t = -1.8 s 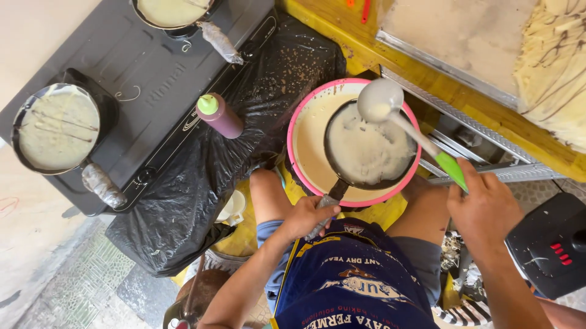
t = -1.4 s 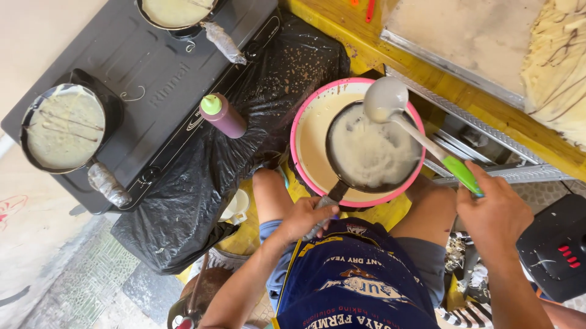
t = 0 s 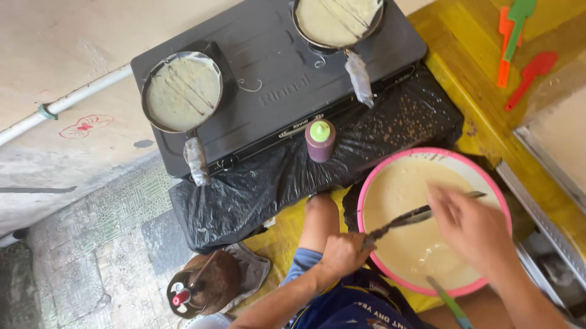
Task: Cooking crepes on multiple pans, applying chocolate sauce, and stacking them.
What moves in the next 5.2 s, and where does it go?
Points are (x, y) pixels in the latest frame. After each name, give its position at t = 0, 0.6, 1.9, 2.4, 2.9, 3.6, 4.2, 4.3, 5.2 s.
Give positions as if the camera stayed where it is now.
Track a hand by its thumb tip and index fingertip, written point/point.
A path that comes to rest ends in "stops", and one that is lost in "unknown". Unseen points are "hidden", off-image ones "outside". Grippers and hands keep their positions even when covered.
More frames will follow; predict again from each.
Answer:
black crepe pan with wrapped handle: (430, 210) (379, 36) (332, 22) stops
black crepe pan with wrapped handle: (337, 15) outside outside (464, 93) (166, 187) (437, 257) (373, 201) (310, 181) (412, 219)
ladle with green handle: (441, 292) (441, 292) (441, 292) (441, 292) (441, 292) (441, 292) (441, 292) (441, 292) (475, 276)
chocolate sauce squeeze bottle with green cap: (320, 141) (320, 141) (320, 141) (320, 141) (323, 135) outside (481, 212) (418, 169) (329, 134)
left hand: (375, 247)/(362, 241) (381, 104)/(378, 119) (346, 176)/(360, 188) (499, 258)/(473, 203) (233, 272)/(227, 278) (386, 301)/(373, 307) (334, 281)/(328, 291) (299, 276)/(294, 289) (359, 259)/(342, 257)
right hand: (431, 204)/(431, 188) (474, 48)/(437, 53) outside (512, 212)/(466, 212) (306, 139)/(331, 113) (446, 325)/(475, 297) (454, 203)/(497, 186) (398, 169)/(428, 144) (499, 297)/(495, 302)

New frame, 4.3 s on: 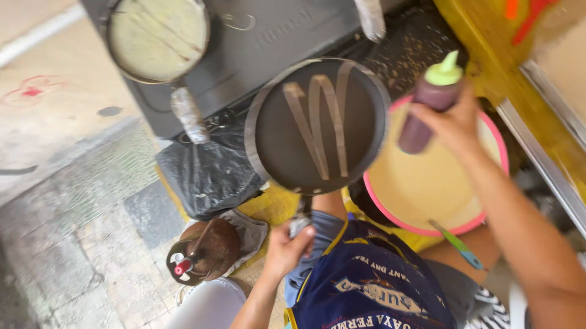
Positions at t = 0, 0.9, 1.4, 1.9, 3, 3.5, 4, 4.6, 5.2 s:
black crepe pan with wrapped handle: (318, 126) (419, 161) (429, 144) (427, 132) (476, 182) (476, 175) (469, 177) (463, 172) (428, 160)
ladle with green handle: (447, 236) (474, 211) (502, 209) (505, 161) (495, 182) (522, 187) (457, 221) (440, 227) hidden
chocolate sauce squeeze bottle with green cap: (430, 105) (332, 76) stops
left hand: (312, 227)/(307, 240) (366, 206)/(348, 206) (380, 178)/(357, 185) (387, 169)/(376, 190) (415, 219)/(398, 226) (408, 218)/(394, 225) (373, 187)/(371, 191) (380, 195)/(374, 189) (346, 168)/(338, 173)
right hand: (412, 106)/(443, 76) (497, 227)/(493, 232) (560, 257)/(555, 232) (554, 224)/(556, 198) (522, 241)/(535, 221) (545, 248)/(561, 234) (485, 259)/(479, 239) (464, 242)/(459, 234) (218, 133)/(225, 124)

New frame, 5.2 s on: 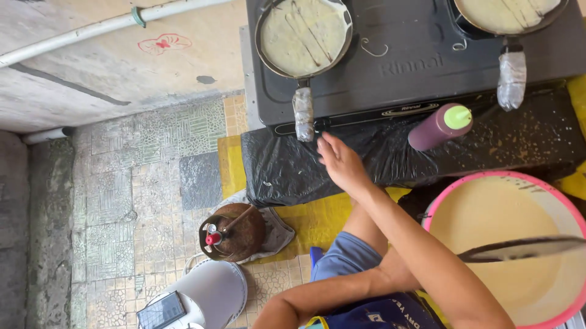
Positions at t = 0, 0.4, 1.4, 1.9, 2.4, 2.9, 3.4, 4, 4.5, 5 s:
black crepe pan with wrapped handle: (522, 249) (536, 155) (296, 33) stops
black crepe pan with wrapped handle: (303, 33) (311, 7) outside outside outside (433, 119) (340, 157) (513, 279) (498, 256) (345, 172)
chocolate sauce squeeze bottle with green cap: (440, 127) (440, 127) (440, 127) (440, 127) (440, 127) (450, 126) (462, 124) outside outside (435, 140)
left hand: (419, 218)/(408, 220) (413, 180)/(404, 183) (281, 80)/(304, 94) unknown
right hand: (319, 141)/(323, 134) (321, 71)/(311, 78) outside outside outside (500, 261)/(452, 248) (449, 124)/(486, 107) outside/(573, 327) outside (420, 150)/(465, 126)

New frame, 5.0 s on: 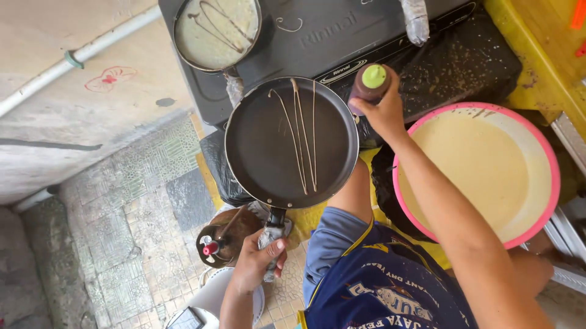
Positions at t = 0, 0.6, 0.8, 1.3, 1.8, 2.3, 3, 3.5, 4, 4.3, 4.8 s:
black crepe pan with wrapped handle: (291, 143) (447, 178) (465, 176) (457, 171) (466, 158) (483, 147) (479, 130) (499, 203) (527, 201) (544, 212) (554, 213)
ladle with green handle: (478, 250) (478, 250) (478, 250) (483, 240) (573, 241) (539, 186) (545, 195) (536, 215) outside outside (562, 213)
left hand: (285, 242)/(282, 248) (384, 247)/(374, 250) (403, 239)/(391, 244) (403, 231)/(385, 233) (399, 195)/(377, 190) (433, 180)/(415, 193) (440, 214)/(431, 217) (454, 226)/(434, 229) (448, 254)/(432, 250) (459, 265)/(441, 264) (460, 264)/(443, 262)
right hand: (355, 102)/(388, 67) outside outside (497, 255)/(499, 255) outside outside outside (575, 289)/outside outside outside outside

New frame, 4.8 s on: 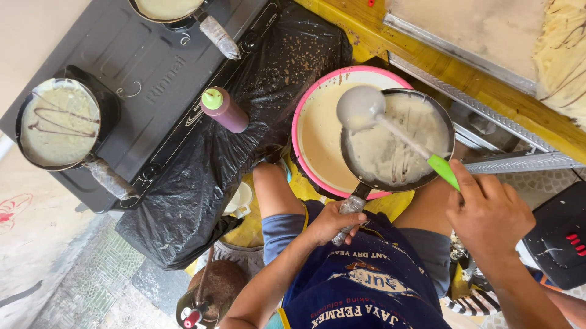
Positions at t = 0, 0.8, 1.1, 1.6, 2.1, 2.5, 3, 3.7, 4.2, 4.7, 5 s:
black crepe pan with wrapped handle: (168, 4) (168, 4) (168, 4) (168, 4) outside outside outside outside (204, 74) (158, 178) (324, 155)
black crepe pan with wrapped handle: (397, 140) (341, 128) (368, 137) (338, 117) (288, 34) outside stops
ladle with green handle: (403, 136) (413, 171) (396, 184) (396, 193) stops
chocolate sauce squeeze bottle with green cap: (224, 111) (224, 111) (224, 111) (224, 111) (224, 111) (224, 111) (224, 111) (224, 111) (232, 104) (241, 97) (389, 169)
left hand: (365, 216)/(356, 221) (314, 195)/(296, 199) (313, 185)/(302, 177) (324, 183)/(315, 189) (300, 112)/(302, 118) (223, 16)/(233, 26) (255, 86)/(295, 91) (340, 147)/(347, 153) (306, 180)/(288, 163) (210, 248)/(215, 261) (309, 220)/(305, 234)
right hand: (471, 188)/(454, 161) (446, 207)/(444, 185) (420, 204)/(415, 193) (378, 186)/(384, 163) (187, 1)/(192, 17) (414, 34)/(385, 31) outside outside (303, 143)/(295, 163) (226, 103)/(241, 76) (350, 180)/(366, 141)

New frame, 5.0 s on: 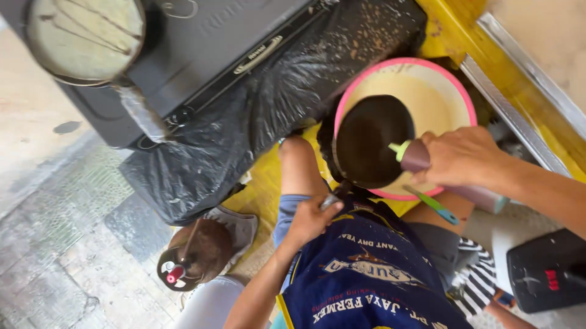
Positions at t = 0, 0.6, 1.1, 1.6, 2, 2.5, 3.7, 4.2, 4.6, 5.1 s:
black crepe pan with wrapped handle: (375, 141) (414, 144) (159, 111) (345, 125) (386, 126) (401, 117) (435, 138) (452, 142) (452, 136) (447, 141)
ladle with green handle: (425, 200) (425, 200) (425, 200) (410, 193) (477, 166) (476, 157) (485, 147) (525, 162) (522, 151) (451, 187)
chocolate sauce squeeze bottle with green cap: (449, 174) (482, 202) (298, 63) (274, 57) stops
left hand: (340, 203)/(330, 215) (370, 203)/(361, 211) (241, 229)/(239, 233) (316, 210)/(300, 219) (345, 179)/(322, 182) (359, 155)/(338, 167) (398, 166)/(385, 181) (394, 195)/(378, 204) (392, 187)/(379, 196) (366, 168)/(363, 157)
right hand: (407, 175)/(430, 138) (446, 189)/(475, 170) (286, 77)/(309, 32) (441, 186)/(442, 178) (500, 177)/(497, 183) (510, 188)/(511, 167) (500, 196)/(513, 173) (533, 212)/(549, 194) (520, 197)/(537, 181) (461, 208)/(457, 195)

